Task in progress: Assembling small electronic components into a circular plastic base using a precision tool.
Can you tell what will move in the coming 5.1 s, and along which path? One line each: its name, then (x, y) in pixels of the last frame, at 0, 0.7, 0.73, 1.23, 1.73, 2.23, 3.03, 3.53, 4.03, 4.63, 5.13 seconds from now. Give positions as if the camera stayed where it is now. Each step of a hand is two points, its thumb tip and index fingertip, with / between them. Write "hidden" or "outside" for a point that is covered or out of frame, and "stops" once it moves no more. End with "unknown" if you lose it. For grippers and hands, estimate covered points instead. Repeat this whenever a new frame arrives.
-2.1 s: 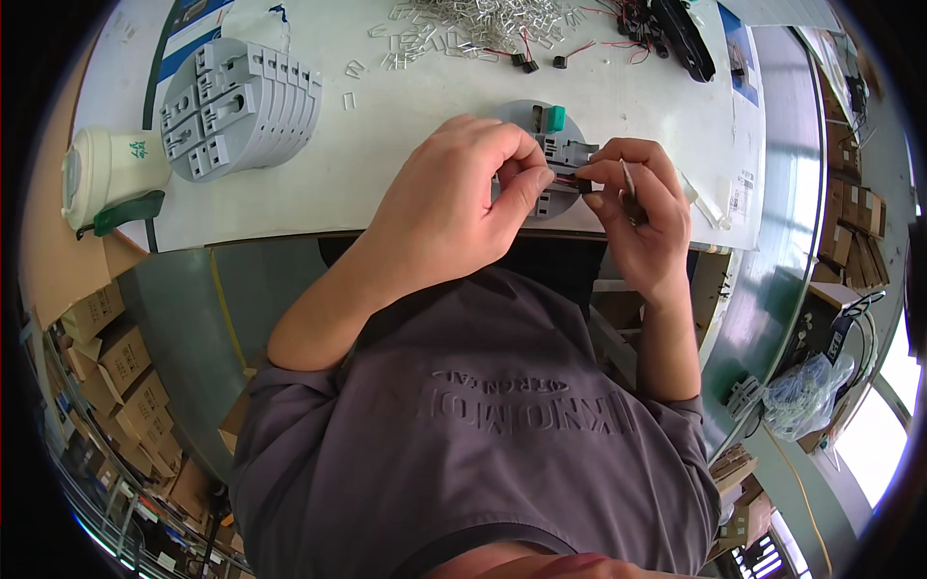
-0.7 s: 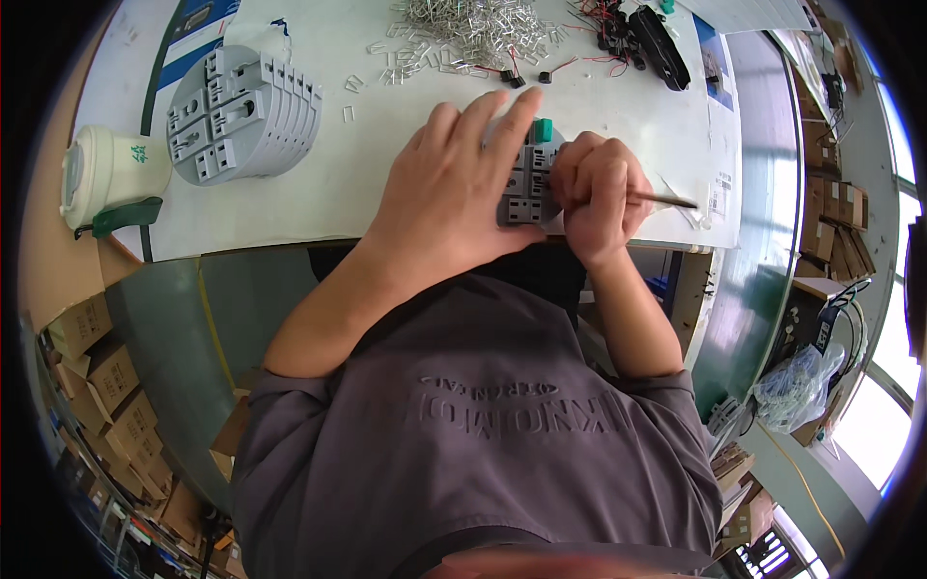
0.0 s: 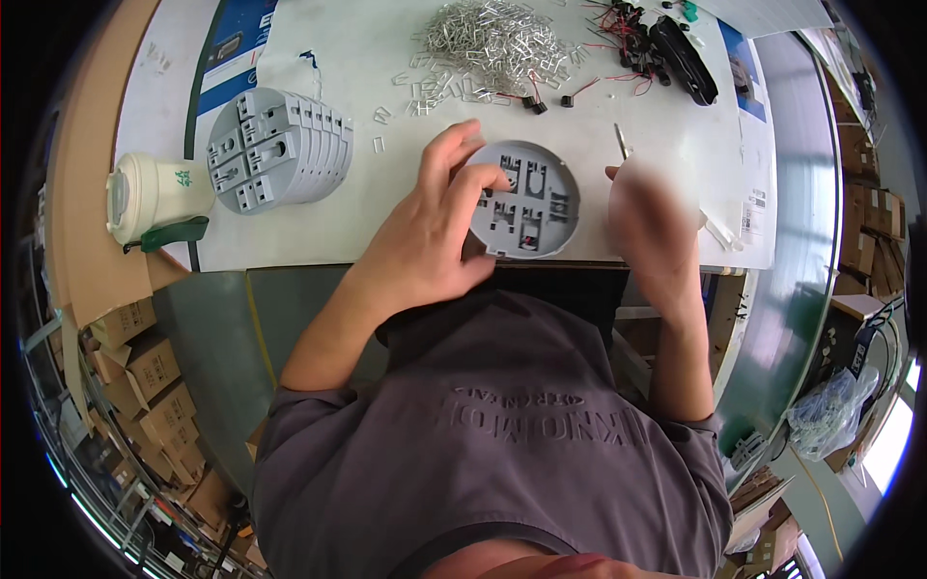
metal screwdriver with dark handle: (624, 148) (571, 192) (570, 193) (576, 202) (582, 192) (594, 196) (694, 277) (538, 192) (390, 139) (644, 131) (623, 109)
green two-prong plug: hidden hidden hidden hidden hidden hidden (516, 184) (478, 178) (478, 178) hidden hidden
round gray plastic base: (523, 198) (554, 184) (553, 184) (552, 188) (555, 185) (550, 185) (645, 189) (745, 186) stops
round gray plastic base: (253, 151) (253, 151) (253, 151) (253, 151) (253, 151) (253, 151) (253, 151) (253, 151) (257, 154) (571, 194) (572, 196)
left hand: (482, 237)/(505, 171) (533, 249)/(533, 126) (534, 250)/(535, 126) (537, 253)/(542, 130) (535, 256)/(531, 131) (532, 251)/(539, 129) (524, 214)/(541, 184) (427, 204)/(427, 164) (294, 199)/(241, 87) (569, 251)/(576, 134) (575, 256)/(574, 133)
right hand: (624, 202)/(615, 184) (609, 211)/(566, 181) (609, 210)/(565, 180) (606, 208)/(551, 180) (604, 204)/(547, 171) (623, 209)/(571, 180) (625, 248)/(648, 252) (629, 153)/(621, 140) (413, 126)/(401, 122) (616, 164)/(619, 146) (595, 155)/(604, 134)

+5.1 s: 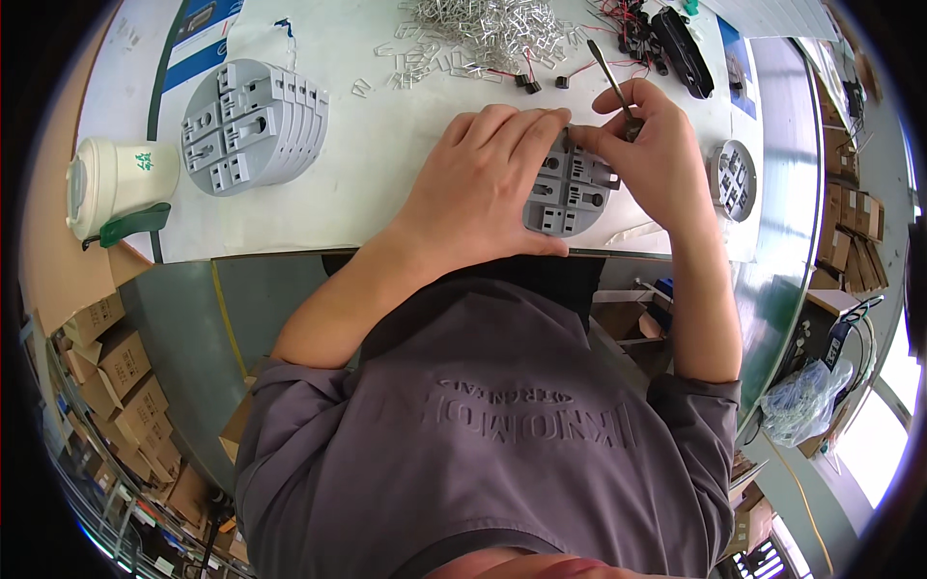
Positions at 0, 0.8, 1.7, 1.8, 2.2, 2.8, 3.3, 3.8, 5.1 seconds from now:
metal screwdriver with dark handle: (620, 96) (576, 228) (558, 74) (565, 62) (723, 133) (667, 210) (573, 205) (568, 248) (550, 175)
green two-prong plug: hidden (535, 141) (567, 155) (569, 152) (571, 145) (571, 145) (571, 145) (571, 145) hidden
round gray plastic base: (562, 181) (550, 180) (552, 189) (552, 189) (552, 189) (552, 189) (551, 182) (552, 184) (542, 163)
small black component with wires: (562, 83) (562, 83) (561, 81) (577, 86) (655, 115) (612, 179) (589, 205) (577, 203) hidden
left hand: (561, 243)/(569, 116) (527, 163)/(541, 125) (557, 169)/(565, 143) (558, 169)/(573, 136) (573, 137)/(599, 87) (569, 203)/(561, 188) (552, 226)/(541, 181) (555, 233)/(547, 164) (525, 228)/(537, 107)
right hand: (588, 140)/(598, 119) (577, 202)/(585, 160) (571, 94)/(573, 79) (566, 94)/(567, 79) (644, 120)/(637, 108) (603, 190)/(613, 172) (608, 213)/(598, 197) (602, 232)/(594, 223) (599, 202)/(558, 169)

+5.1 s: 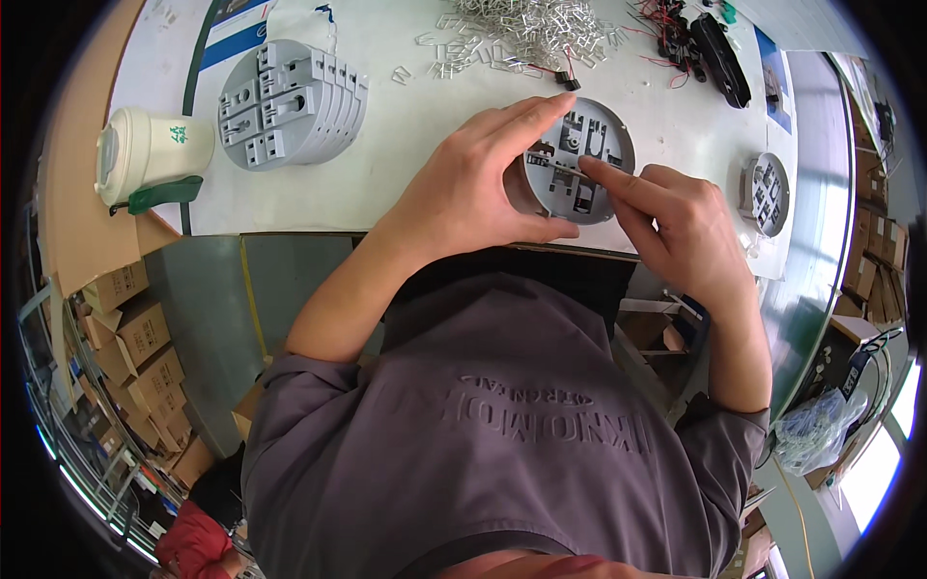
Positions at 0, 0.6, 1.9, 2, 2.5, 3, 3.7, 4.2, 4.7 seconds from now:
metal screwdriver with dark handle: (585, 174) (588, 173) (617, 165) (587, 189) (575, 171) (546, 214) (769, 267) (790, 245) (443, 42)
green two-prong plug: hidden hidden hidden hidden hidden hidden (546, 167) (492, 160) (492, 160)
round gray plastic base: (578, 161) (577, 160) (577, 157) (577, 160) (579, 162) (563, 170) (759, 175) (774, 193) (775, 195)
left hand: (557, 225)/(575, 104) (559, 227)/(578, 102) (564, 232)/(563, 103) (566, 230)/(557, 100) (559, 234)/(557, 102) (485, 205)/(513, 123) (530, 173)/(548, 150) (371, 177)/(353, 106) (291, 146)/(232, 29)
right hand: (633, 205)/(594, 168) (637, 192)/(594, 158) (663, 201)/(620, 160) (643, 210)/(603, 167) (634, 194)/(585, 152) (564, 236)/(571, 190) (725, 236)/(743, 230) (764, 226)/(776, 212) (486, 57)/(470, 47)

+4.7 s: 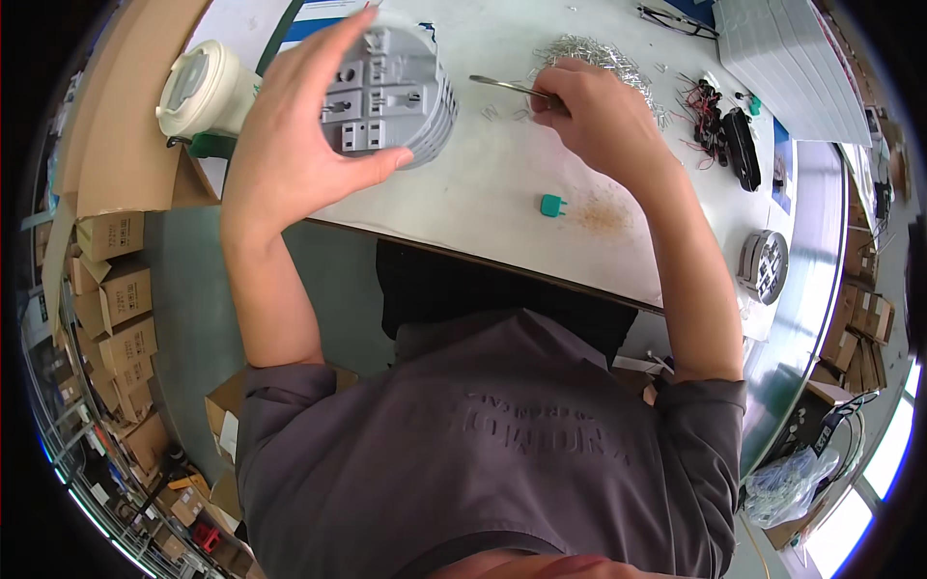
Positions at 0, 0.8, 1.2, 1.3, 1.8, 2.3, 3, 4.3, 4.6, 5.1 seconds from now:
metal screwdriver with dark handle: (524, 90) (687, 173) (704, 166) (706, 172) (665, 186) (645, 248) (621, 300) (719, 233) (731, 252) (619, 281)
green two-prong plug: (552, 206) (548, 200) (610, 222) (616, 234) (613, 232) (610, 228) (629, 215) (637, 221) stops
round gray plastic base: (374, 96) (626, 243) (626, 243) (626, 243) (626, 245) (624, 244) (617, 255) (620, 250) (620, 250) (610, 245)
small black component with wires: hidden (615, 145) (615, 145) (615, 145) (615, 145) (615, 145) (615, 145) (689, 206) (693, 223) (629, 268)
left hand: (384, 142)/(376, 11) (544, 216)/(556, 175) (598, 230)/(617, 208) (601, 237)/(621, 218) (603, 246)/(620, 221) (601, 244)/(619, 220) (612, 229)/(620, 208) (667, 209)/(670, 201) (652, 230)/(647, 229) (593, 272)/(592, 245)
right hand: (557, 113)/(545, 100) (674, 188)/(674, 183) (682, 188)/(683, 184) (677, 197)/(678, 196) (644, 222)/(648, 216) (627, 257)/(643, 210) (592, 278)/(632, 236) (672, 215)/(688, 198) (669, 243)/(683, 224) (639, 289)/(632, 265)

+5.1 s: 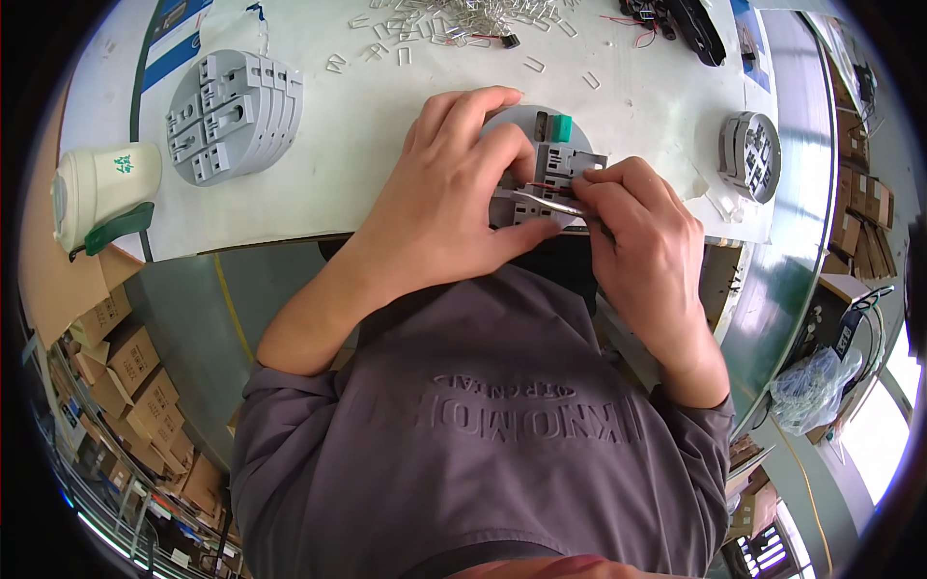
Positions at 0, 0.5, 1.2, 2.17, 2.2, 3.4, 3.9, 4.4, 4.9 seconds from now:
metal screwdriver with dark handle: (565, 208) (636, 194) (744, 177) (559, 163) (558, 164) (564, 161) (544, 153) (551, 154) (518, 205)
round gray plastic base: (539, 169) (539, 172) (562, 159) (563, 141) (562, 141) (554, 141) (551, 141) (554, 145) (589, 144)
left hand: (528, 205)/(513, 175) (540, 222)/(546, 104) (522, 197)/(568, 112) (534, 212)/(556, 73) (534, 211)/(556, 73) (538, 214)/(560, 73) (546, 219)/(564, 74) (544, 219)/(558, 76) (483, 181)/(495, 108)
right hand: (594, 213)/(576, 187) (608, 219)/(600, 186) (757, 138)/(732, 115) (622, 190)/(569, 150) (620, 189)/(567, 149) (621, 184)/(567, 162) (622, 181)/(570, 152) (623, 187)/(582, 157) (537, 213)/(559, 188)

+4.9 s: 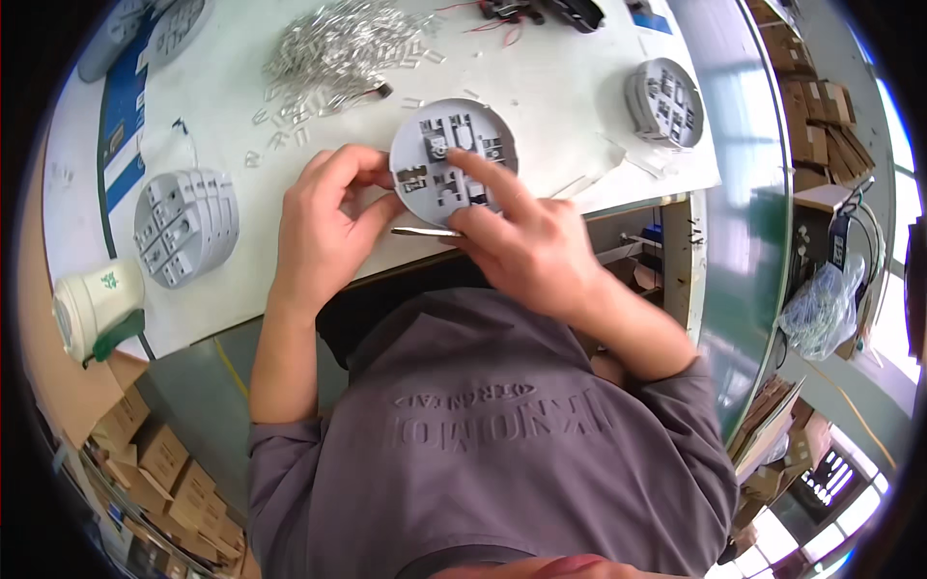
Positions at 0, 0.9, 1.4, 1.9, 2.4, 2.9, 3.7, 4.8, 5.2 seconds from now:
metal screwdriver with dark handle: (439, 233) hidden hidden (420, 52) (492, 77) (490, 70) (497, 172) (471, 153) (522, 86)
green two-prong plug: hidden (379, 181) (379, 181) (379, 181) (379, 181) (413, 203) (404, 217) (389, 175) (424, 160)
round gray plastic base: (637, 104) (637, 103) (736, 127) (710, 190) stops
round gray plastic base: (669, 103) (650, 101) (743, 124) (721, 187) stops
round gray plastic base: (453, 164) (675, 97) (756, 121) (735, 184) stops
round gray plastic base: (168, 229) (168, 229) (168, 231) (462, 192) (448, 190) (454, 172) (441, 185) (436, 204) (436, 204)
U-shaped metal clip: hidden hidden (467, 97) (467, 97) (467, 97) (467, 97) (467, 97) (429, 178) (463, 97)
left hand: (404, 221)/(395, 154) (251, 236)/(232, 206) (209, 258)/(138, 200) (493, 253)/(452, 143) (377, 225)/(374, 153) (399, 217)/(385, 180) (394, 233)/(398, 198) (386, 195)/(384, 163) (408, 178)/(421, 145)
right hand: (461, 235)/(468, 206) (657, 148)/(677, 77) (744, 87)/(762, 84) (444, 86)/(448, 76) (474, 137)/(481, 118) (465, 126)/(479, 99) (487, 166)/(473, 142) (479, 161)/(456, 153) (465, 118)/(452, 93)

